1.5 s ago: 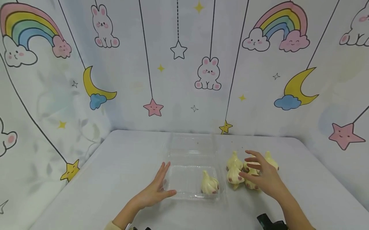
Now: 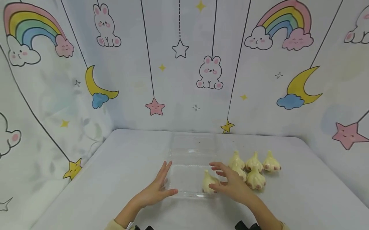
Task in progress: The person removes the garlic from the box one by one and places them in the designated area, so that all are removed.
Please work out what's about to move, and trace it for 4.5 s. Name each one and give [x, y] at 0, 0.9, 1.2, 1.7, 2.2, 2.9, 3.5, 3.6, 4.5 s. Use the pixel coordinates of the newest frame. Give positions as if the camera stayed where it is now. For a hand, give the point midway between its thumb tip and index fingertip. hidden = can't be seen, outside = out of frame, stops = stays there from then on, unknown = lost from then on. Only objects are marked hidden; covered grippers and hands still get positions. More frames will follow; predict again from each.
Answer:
pale yellow garlic bulb: [209, 183] [208, 183] [207, 182] [203, 182] [205, 180] [212, 173] [232, 169] [235, 167] [268, 163]
right hand: [210, 176] [202, 181] [201, 180] [199, 179] [200, 176] [210, 171] [232, 165] [236, 164] [271, 158]

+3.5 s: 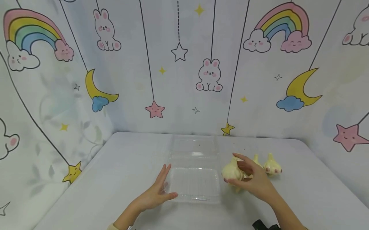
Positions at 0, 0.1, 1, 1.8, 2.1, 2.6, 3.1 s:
pale yellow garlic bulb: [232, 171] [235, 170] [268, 165] [282, 171] [280, 173] [278, 179] [277, 180]
right hand: [232, 168] [235, 167] [271, 161] [284, 166] [282, 169] [279, 174] [277, 176]

